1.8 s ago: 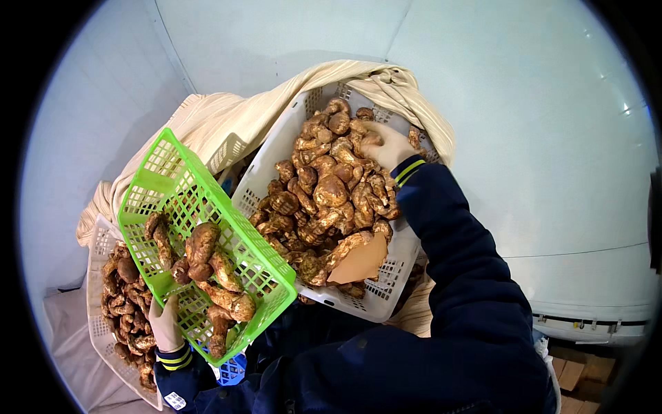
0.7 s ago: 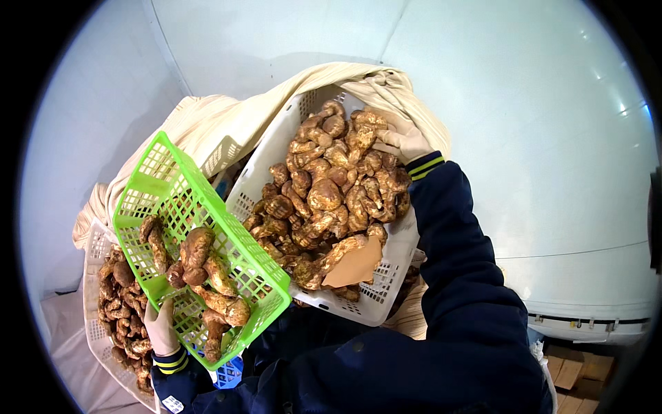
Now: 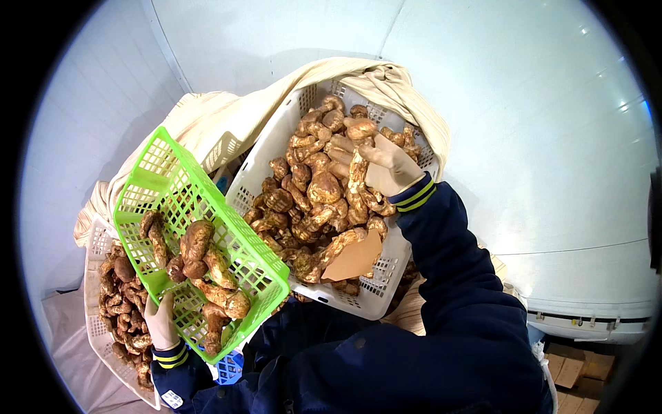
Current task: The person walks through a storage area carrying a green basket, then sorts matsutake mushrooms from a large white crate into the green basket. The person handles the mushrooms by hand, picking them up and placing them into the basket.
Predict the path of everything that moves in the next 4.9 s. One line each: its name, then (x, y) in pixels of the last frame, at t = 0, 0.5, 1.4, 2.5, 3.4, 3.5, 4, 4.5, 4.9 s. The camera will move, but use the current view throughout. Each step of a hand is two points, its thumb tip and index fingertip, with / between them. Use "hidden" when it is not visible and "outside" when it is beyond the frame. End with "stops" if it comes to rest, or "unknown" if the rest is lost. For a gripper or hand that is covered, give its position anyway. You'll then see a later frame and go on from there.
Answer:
matsutake mushroom with ribbed cap: (359, 155) (324, 237) stops
large thick-stemmed matsutake mushroom: hidden hidden (385, 137) (373, 119) (366, 133) (362, 138) (346, 158) (341, 163) (316, 197)
right hand: (369, 150)/(347, 124) (349, 140)/(355, 122) (402, 143)/(391, 127) (386, 136)/(376, 114) (371, 154)/(364, 140) (366, 159)/(370, 133) (359, 175)/(364, 133) (349, 182)/(350, 147) (337, 194)/(332, 192)

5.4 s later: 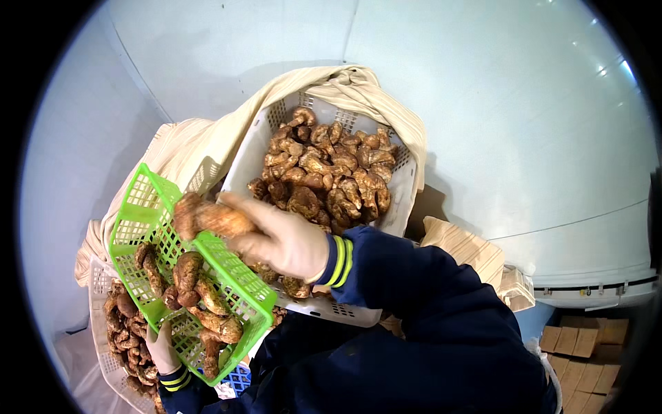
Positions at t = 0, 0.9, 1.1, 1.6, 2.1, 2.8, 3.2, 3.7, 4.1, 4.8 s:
large thick-stemmed matsutake mushroom: (210, 217) (221, 298) (222, 295) (229, 287) (228, 287) (229, 284) (232, 294) (221, 289) stops
round-capped matsutake mushroom: hidden hidden hidden (323, 180) (312, 197) (326, 175) (174, 272) (169, 300) stops
brown-capped matsutake mushroom with pale stem: hidden hidden hidden hidden hidden (374, 160) (374, 160) (370, 159) (351, 144) (354, 149)
right hand: (241, 243)/(230, 200) (370, 133)/(383, 128) (371, 127)/(384, 120) (350, 168)/(338, 160) (329, 211)/(330, 188) (342, 176)/(312, 195) (199, 281)/(186, 231) (381, 152)/(378, 145) (365, 148)/(344, 152) (362, 195)/(348, 170)

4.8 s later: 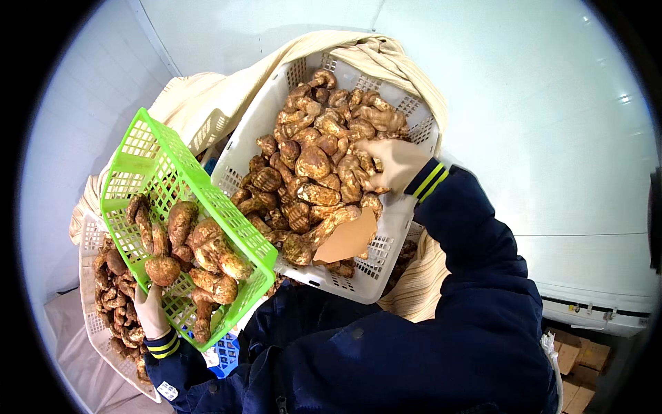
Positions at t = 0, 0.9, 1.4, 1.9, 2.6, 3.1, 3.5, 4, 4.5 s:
green plastic basket: (182, 231) (182, 228) (185, 225) (188, 221) (194, 221) (189, 223) (184, 226) stops
large thick-stemmed matsutake mushroom: (216, 250) (220, 245) (222, 241) (225, 237) (228, 234) (224, 234) (218, 236) stops
round-capped matsutake mushroom: (161, 260) (161, 255) (163, 251) (167, 250) (170, 249) (164, 248) stops
stout mottled matsutake mushroom: (365, 160) (267, 132) (313, 165) hidden hidden hidden hidden hidden hidden
slender brown matsutake mushroom: hidden hidden hidden (252, 158) (215, 119) (150, 205) stops
broad brown matsutake mushroom: hidden hidden hidden hidden hidden (348, 167) (359, 169) (344, 144) (302, 150)
right hand: (382, 169)/(370, 141) (314, 160)/(279, 111) (320, 170)/(307, 140) (273, 163)/(257, 154) (227, 141)/(227, 104) (351, 165)/(351, 142) (376, 181)/(355, 145) (367, 146)/(353, 135) (328, 161)/(290, 153)

